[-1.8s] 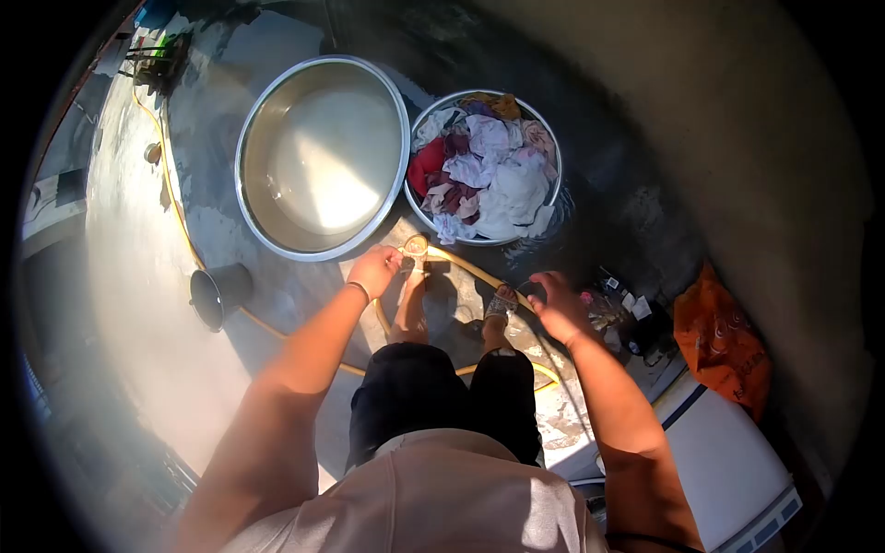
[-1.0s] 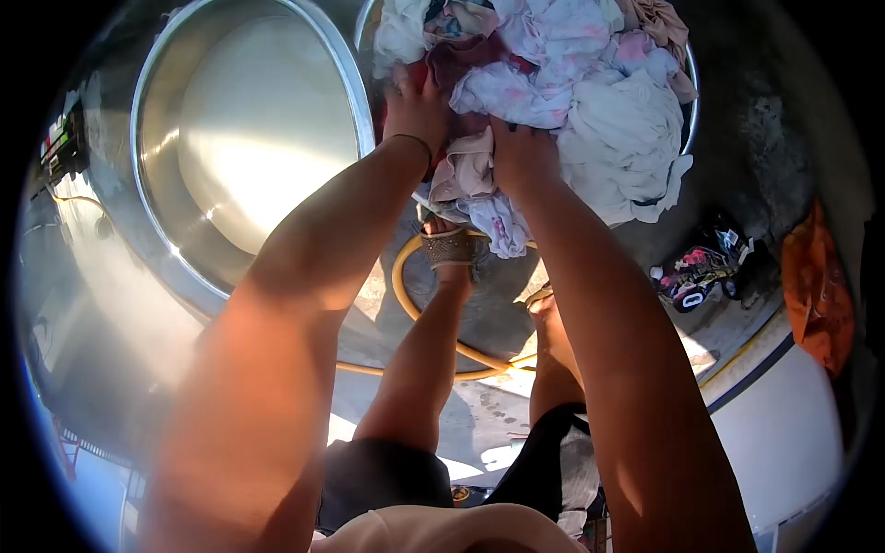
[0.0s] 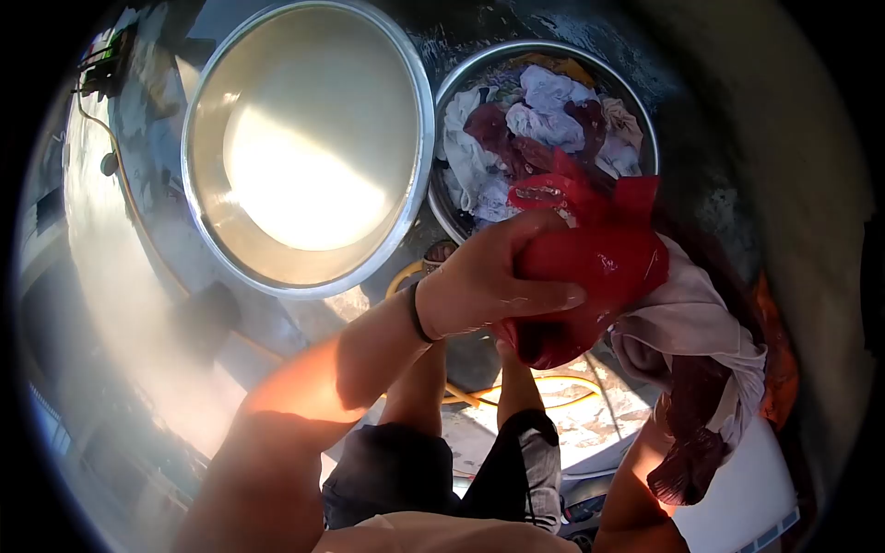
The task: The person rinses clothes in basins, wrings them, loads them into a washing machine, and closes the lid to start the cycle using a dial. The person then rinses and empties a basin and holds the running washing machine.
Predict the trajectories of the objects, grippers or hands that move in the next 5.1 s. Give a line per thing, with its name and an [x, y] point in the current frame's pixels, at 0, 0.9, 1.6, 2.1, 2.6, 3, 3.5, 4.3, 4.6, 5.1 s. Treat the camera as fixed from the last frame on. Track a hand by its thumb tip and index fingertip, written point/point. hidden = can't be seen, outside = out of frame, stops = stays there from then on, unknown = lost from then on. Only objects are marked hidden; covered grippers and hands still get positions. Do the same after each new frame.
bright red garment: [588, 263] [533, 217] [547, 235] [646, 383] hidden hidden hidden outside outside hidden
maroon garment: [694, 394] [590, 203] [665, 319] [632, 234] outside hidden hidden outside hidden hidden
left hand: [577, 301]/[573, 248] [514, 249]/[520, 229] [525, 268]/[527, 233] [600, 429]/[617, 407] outside outside outside/[509, 550] outside outside outside
right hand: [753, 370]/[758, 306] [592, 180]/[600, 170] [722, 380]/[720, 329] [635, 376]/[605, 347] unknown

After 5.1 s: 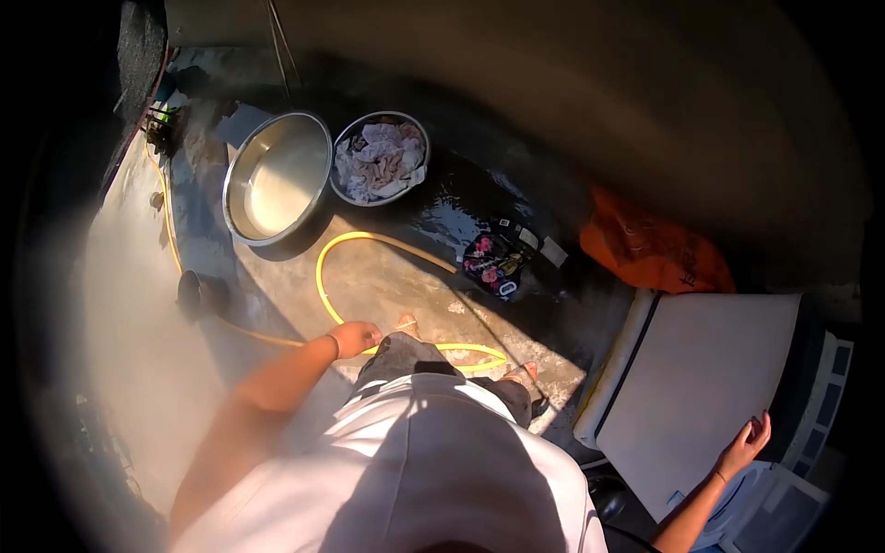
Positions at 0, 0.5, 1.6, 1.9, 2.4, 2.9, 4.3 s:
large bundle of white and pale floral clothes: [379, 160] [379, 160] [378, 169] [376, 159] [375, 141] [381, 164] [371, 124]
left hand: [376, 341]/[376, 337] [287, 258]/[289, 257] [364, 185]/[362, 185] [367, 169]/[368, 164] [364, 141]/[375, 127] [375, 145]/[371, 137] [347, 135]/[354, 138]
right hand: [751, 424]/[766, 412] [514, 242]/[513, 213] [388, 174]/[394, 166] [387, 161]/[394, 154] [400, 149]/[396, 132] [413, 158]/[411, 167] [392, 141]/[384, 141]

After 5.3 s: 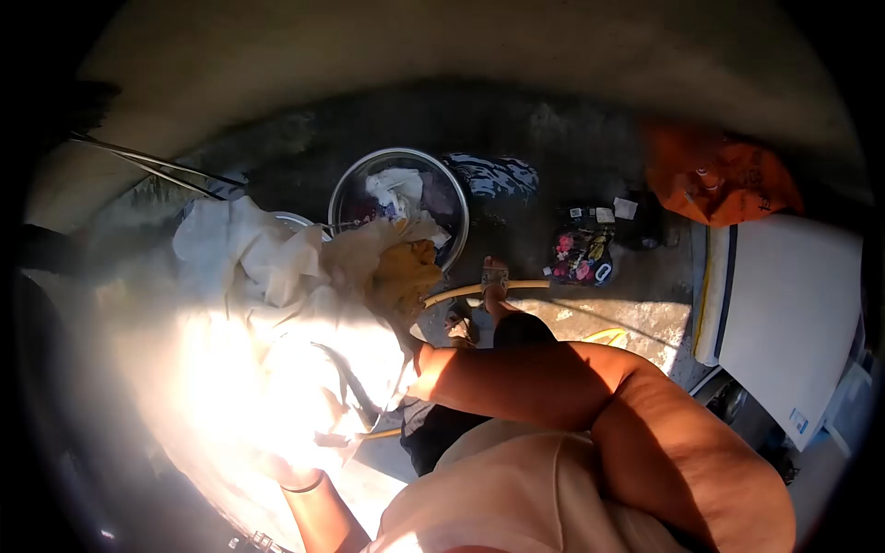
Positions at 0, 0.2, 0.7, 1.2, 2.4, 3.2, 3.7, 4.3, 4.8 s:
large bundle of white and pale floral clothes: [290, 325] [301, 368] [328, 467] [289, 508] [266, 550] outside hidden hidden hidden
left hand: [232, 436]/[255, 391] [255, 479]/[256, 422] [244, 524]/[254, 478] [238, 505]/[242, 482] outside outside/[212, 545] unknown
right hand: [328, 311]/[311, 299] [384, 415]/[366, 400] [418, 527]/[400, 509] [297, 551]/[268, 518] [230, 550]/[219, 539] outside unknown

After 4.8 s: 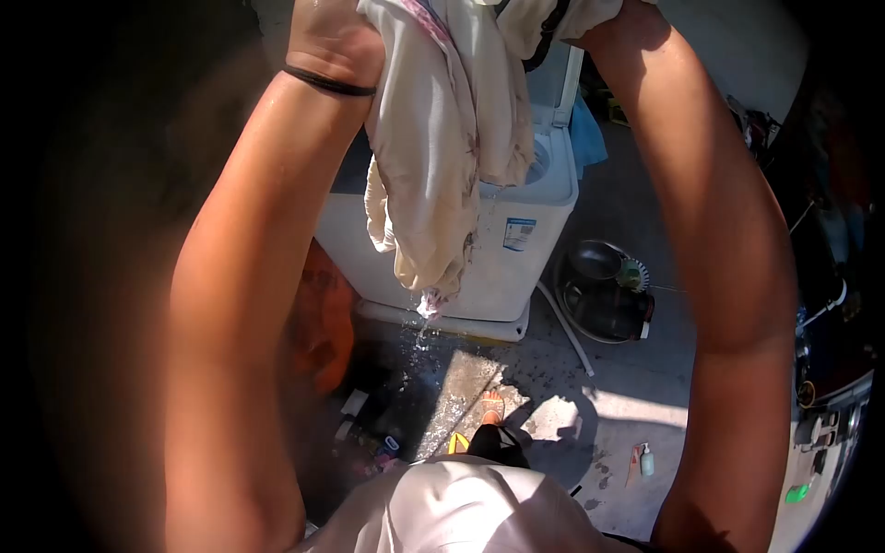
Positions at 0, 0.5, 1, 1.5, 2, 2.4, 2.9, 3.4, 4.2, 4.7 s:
large bundle of white and pale floral clothes: [449, 90] [490, 180] [503, 179] hidden hidden hidden hidden hidden hidden hidden
left hand: outside [427, 199]/[422, 170] [376, 506]/[374, 500] outside outside outside [316, 542]/[307, 544] [313, 548]/[304, 541] [320, 543]/[322, 548] [319, 543]/[317, 539]
right hand: [499, 16]/outside [528, 172]/[523, 138] [505, 167]/[502, 158] [319, 389]/[305, 374] [271, 519]/[262, 517] [293, 544]/[287, 543] [329, 533]/[318, 527] [296, 527]/[288, 535] [326, 521]/[323, 515] [311, 522]/[317, 523]

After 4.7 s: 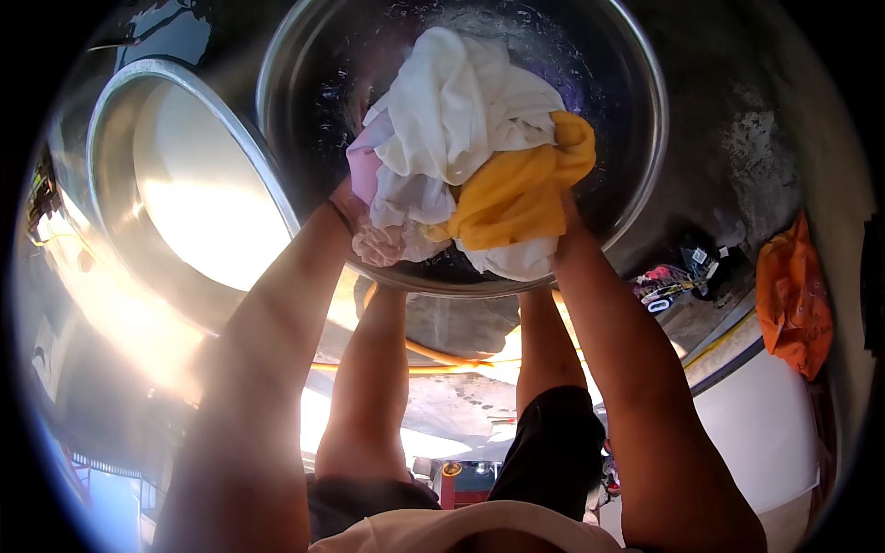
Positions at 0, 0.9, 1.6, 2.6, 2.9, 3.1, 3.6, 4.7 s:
bundle of yellow, white and pink clothes: [467, 159] hidden outside outside [729, 521] [724, 523] [722, 516] hidden

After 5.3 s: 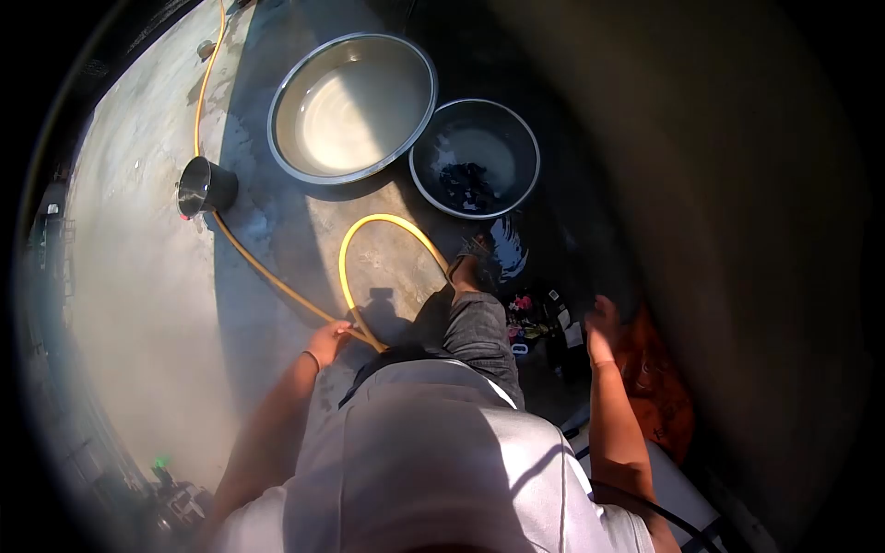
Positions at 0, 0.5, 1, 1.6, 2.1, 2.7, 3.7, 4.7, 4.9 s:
black garment: [466, 185] [466, 185] [461, 181] [452, 180] [468, 177] [466, 359] [440, 354] [433, 275] [436, 256]
small white cloth: [498, 385] [498, 385] [498, 385] [498, 385] [498, 385] [498, 385] [502, 384] [469, 132] [469, 132]
left hand: [348, 331]/[351, 324] [387, 204]/[392, 201] [386, 204]/[390, 206] [422, 161]/[423, 178] [470, 160]/[473, 173] [503, 343]/[488, 347] [442, 347]/[439, 362] [433, 261]/[428, 273] [432, 243]/[431, 256]
right hand: [589, 315]/[599, 296] [448, 176]/[438, 167] [464, 191]/[460, 171] [455, 182]/[453, 182] [462, 175]/[459, 186] [486, 391]/[487, 376] [491, 388]/[498, 389] [487, 191]/[487, 188] [468, 164]/[470, 153]

